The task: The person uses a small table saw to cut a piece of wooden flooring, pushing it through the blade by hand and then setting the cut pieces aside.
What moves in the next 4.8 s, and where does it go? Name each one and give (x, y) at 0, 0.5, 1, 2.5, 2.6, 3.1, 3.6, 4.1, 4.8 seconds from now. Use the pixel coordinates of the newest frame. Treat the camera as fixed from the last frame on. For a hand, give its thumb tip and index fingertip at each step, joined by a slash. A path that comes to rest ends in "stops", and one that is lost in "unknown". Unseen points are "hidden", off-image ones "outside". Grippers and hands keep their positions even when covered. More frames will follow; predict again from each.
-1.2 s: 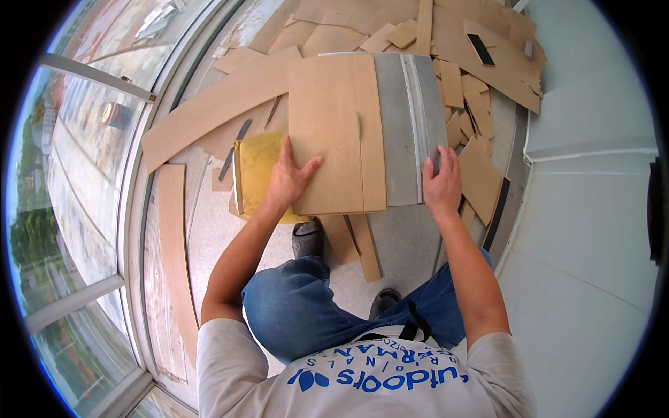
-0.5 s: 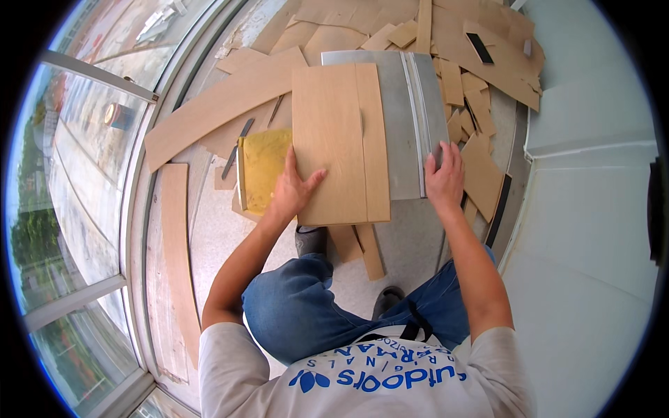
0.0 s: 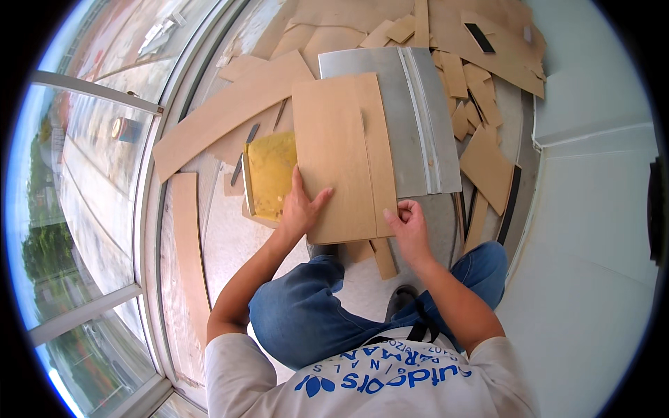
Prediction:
short wide wooden floorboard: (334, 157) (334, 168) (334, 176) (211, 230) (204, 262) (246, 348) (205, 285) (201, 263) (223, 273)
narrow wooden offcut strip: (380, 155) (379, 164) (379, 170) hidden hidden hidden hidden hidden hidden
long wooden flooring plank: (189, 261) (189, 261) (189, 261) (189, 261) (189, 261) (189, 261) (189, 261) (189, 261) (172, 259)
left hand: (330, 191)/(295, 166) (331, 202)/(297, 174) (331, 212)/(304, 187) (207, 248)/(219, 241) (202, 276)/(213, 271) (253, 368)/(261, 370) (191, 298)/(199, 302) (201, 275)/(186, 275) (223, 291)/(202, 284)
right hand: (387, 212)/(395, 203) (374, 227)/(377, 221) (378, 235)/(379, 229) (388, 36)/(404, 45) (390, 32)/(403, 39) (430, 44)/(440, 47) (489, 116)/(490, 121) (490, 250)/(492, 259) (411, 249)/(421, 238)

